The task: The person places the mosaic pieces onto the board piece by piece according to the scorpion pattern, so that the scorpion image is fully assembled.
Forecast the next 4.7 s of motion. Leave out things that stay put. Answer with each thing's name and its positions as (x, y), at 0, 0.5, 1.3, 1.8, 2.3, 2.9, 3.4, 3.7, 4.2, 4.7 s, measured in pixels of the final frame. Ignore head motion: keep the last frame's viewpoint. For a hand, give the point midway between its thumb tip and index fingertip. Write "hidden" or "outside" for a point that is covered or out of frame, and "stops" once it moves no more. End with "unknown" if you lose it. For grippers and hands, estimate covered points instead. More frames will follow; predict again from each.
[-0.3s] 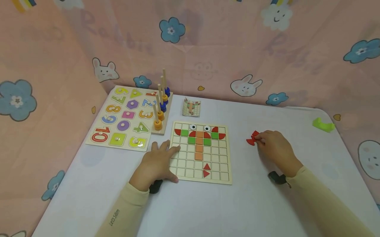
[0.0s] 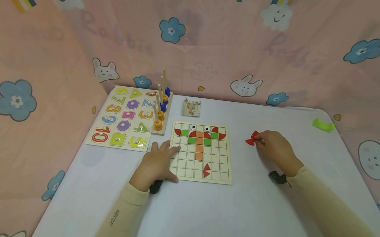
red quarter-circle mosaic piece: (255, 138) (252, 138) (248, 137) (211, 124) (183, 125) stops
right hand: (260, 142) (258, 142) (254, 141) (215, 128) (189, 128) (190, 127) (220, 124) (259, 133) (260, 136) (260, 137)

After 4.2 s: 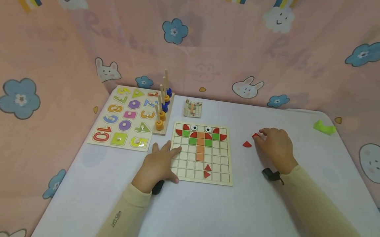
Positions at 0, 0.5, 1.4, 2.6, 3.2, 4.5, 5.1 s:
red quarter-circle mosaic piece: (255, 136) (255, 136) (255, 136) (208, 149) stops
right hand: (262, 137) (262, 138) (258, 139) (212, 153) (220, 147) (252, 145) (250, 146)

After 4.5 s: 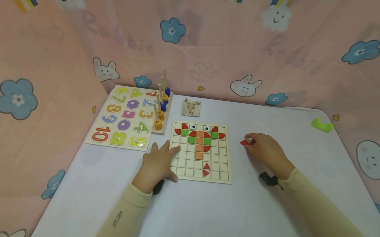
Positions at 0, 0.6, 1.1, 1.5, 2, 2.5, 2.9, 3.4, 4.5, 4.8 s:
red quarter-circle mosaic piece: (244, 143) (243, 142) (212, 141) (192, 146) stops
red quarter-circle mosaic piece: (263, 145) (263, 145) (263, 145) (263, 145) (263, 145) (263, 145) (263, 145) (263, 144) (253, 148) (248, 147)
right hand: (251, 143) (248, 145) (216, 144) (199, 149) (197, 151) (199, 152) (235, 140) (269, 146) (258, 149) (252, 149)

